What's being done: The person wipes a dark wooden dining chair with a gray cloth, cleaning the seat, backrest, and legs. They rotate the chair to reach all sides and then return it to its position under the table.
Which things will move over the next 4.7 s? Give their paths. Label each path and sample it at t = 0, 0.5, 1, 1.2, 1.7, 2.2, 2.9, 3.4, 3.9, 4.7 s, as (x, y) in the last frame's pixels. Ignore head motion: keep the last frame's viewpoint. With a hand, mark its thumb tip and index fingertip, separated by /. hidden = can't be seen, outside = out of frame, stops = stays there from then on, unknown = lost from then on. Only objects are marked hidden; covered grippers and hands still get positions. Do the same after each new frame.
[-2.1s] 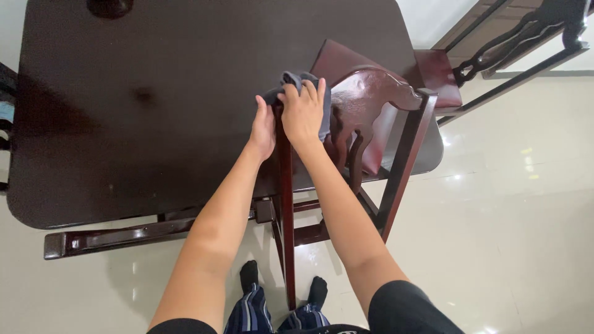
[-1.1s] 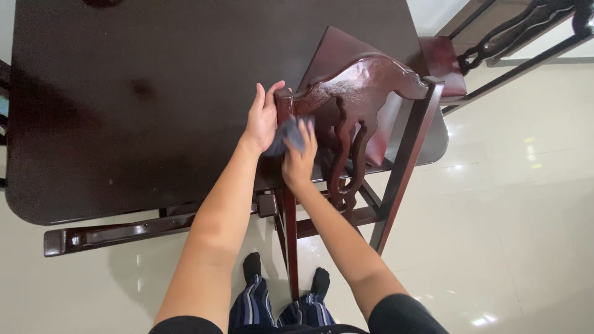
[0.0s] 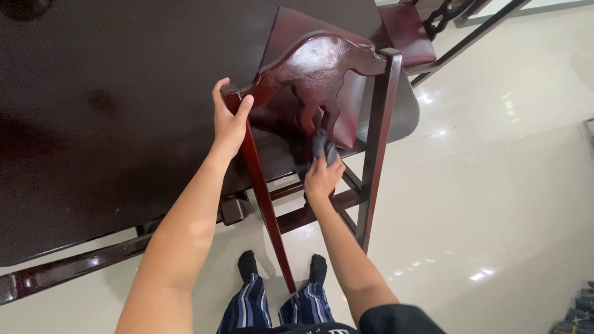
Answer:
gray cloth: (322, 148) (317, 136) (298, 95) (308, 119) (329, 82) (343, 81) (400, 48) (376, 72) (368, 139) (341, 110)
dark wooden dining chair: (317, 172) (318, 174) (313, 174) (307, 180) (309, 170) (315, 169) (317, 169) (314, 165) (320, 171) (320, 172)
right hand: (314, 155)/(320, 142) (318, 133)/(323, 123) (298, 112)/(294, 101) (292, 129)/(292, 121) (319, 101)/(333, 86) (327, 89)/(331, 76) (385, 58)/(397, 47) (366, 87)/(375, 72) (365, 146)/(367, 144) (336, 123)/(347, 106)

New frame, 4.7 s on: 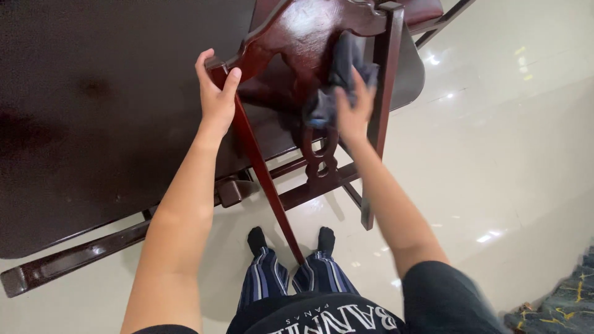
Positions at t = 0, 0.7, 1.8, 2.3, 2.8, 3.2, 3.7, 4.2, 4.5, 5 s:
gray cloth: (341, 82) (250, 104) (276, 190) (268, 161) (279, 194) (305, 183) (303, 188) (329, 134) (324, 155) (327, 148)
dark wooden dining chair: (320, 150) (310, 157) (315, 162) (319, 162) (322, 161) (321, 162) (320, 159) (318, 161) stops
left hand: (237, 71)/(213, 50) (232, 70)/(211, 50) (235, 69)/(232, 74) (228, 80)/(231, 88) unknown
right hand: (335, 96)/(346, 76) (254, 120)/(268, 96) (260, 202)/(280, 186) (256, 178)/(272, 162) (287, 190)/(291, 183) (298, 192)/(295, 184) (304, 204)/(300, 187) (315, 150)/(331, 137) (315, 165)/(325, 158) (312, 159)/(322, 141)

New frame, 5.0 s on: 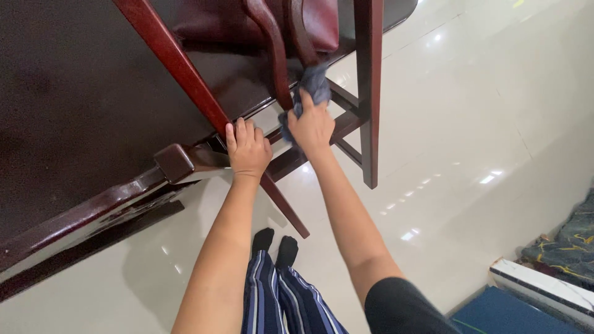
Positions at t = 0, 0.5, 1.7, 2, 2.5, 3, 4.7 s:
gray cloth: (309, 93) (318, 123) (351, 135) (342, 121) (301, 151) (274, 175) (305, 212)
right hand: (293, 112)/(301, 85) (305, 144)/(307, 116) (351, 135)/(357, 128) (341, 137)/(346, 113) (291, 168)/(311, 151) (260, 182)/(272, 165) (303, 208)/(303, 212)

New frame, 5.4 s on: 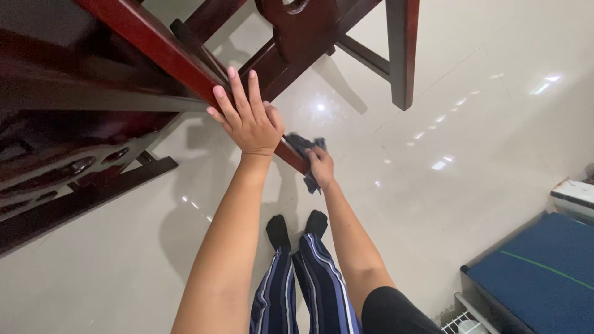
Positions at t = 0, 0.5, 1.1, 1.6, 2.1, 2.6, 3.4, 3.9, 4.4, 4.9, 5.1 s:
gray cloth: (308, 156) (298, 139) (292, 151) (287, 137) (344, 33) outside outside outside outside outside outside
dark wooden dining chair: (302, 32) (297, 28) (297, 23) (296, 14) outside outside outside outside outside outside outside
left hand: (260, 102)/(248, 70) (256, 103)/(253, 73) (262, 99)/(251, 72) (262, 99)/(250, 72) (260, 95)/(252, 72) (292, 37)/(275, 8) outside outside outside outside outside
right hand: (310, 150)/(310, 153) (290, 137)/(289, 138) (285, 120)/(278, 129) (288, 113)/(284, 116) (336, 16)/(350, 15) outside outside outside outside outside (341, 1)/(334, 2)

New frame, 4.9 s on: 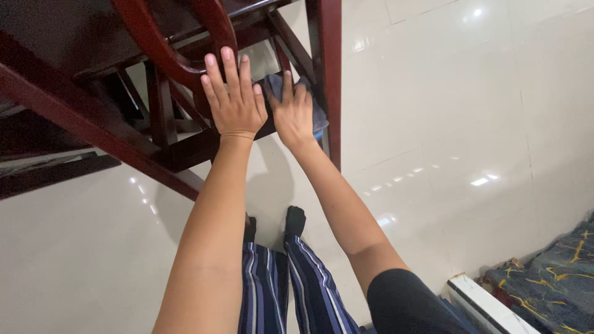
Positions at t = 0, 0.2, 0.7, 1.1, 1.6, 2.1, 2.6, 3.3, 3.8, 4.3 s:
gray cloth: (295, 100) (286, 93) (276, 83) (300, 116) (345, 121) (349, 110) (344, 157) (330, 161) (332, 163) (341, 129)
dark wooden dining chair: (234, 97) (230, 99) (228, 99) (236, 95) (240, 99) (246, 104) (243, 106) (237, 106) (239, 104) (239, 97)
right hand: (278, 101)/(268, 89) (278, 112)/(274, 109) (284, 114)/(275, 87) (312, 132)/(305, 119) (324, 129)/(350, 115) (332, 118)/(357, 101) (350, 142)/(348, 141) (319, 181)/(317, 171) (320, 180)/(318, 170) (350, 124)/(360, 108)

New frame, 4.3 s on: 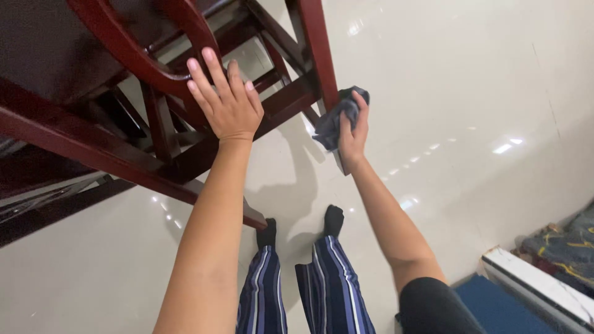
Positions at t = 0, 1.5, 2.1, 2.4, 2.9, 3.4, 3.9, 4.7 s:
gray cloth: (338, 119) (375, 170) (398, 235) (481, 262) outside outside outside outside
dark wooden dining chair: (225, 102) (262, 212) (315, 316) outside outside outside outside outside
left hand: (241, 83)/(227, 60) (291, 217)/(262, 209) unknown
right hand: (346, 112)/(354, 94) (350, 158)/(358, 134) (376, 225)/(385, 195) (473, 254)/(485, 222) outside outside outside outside

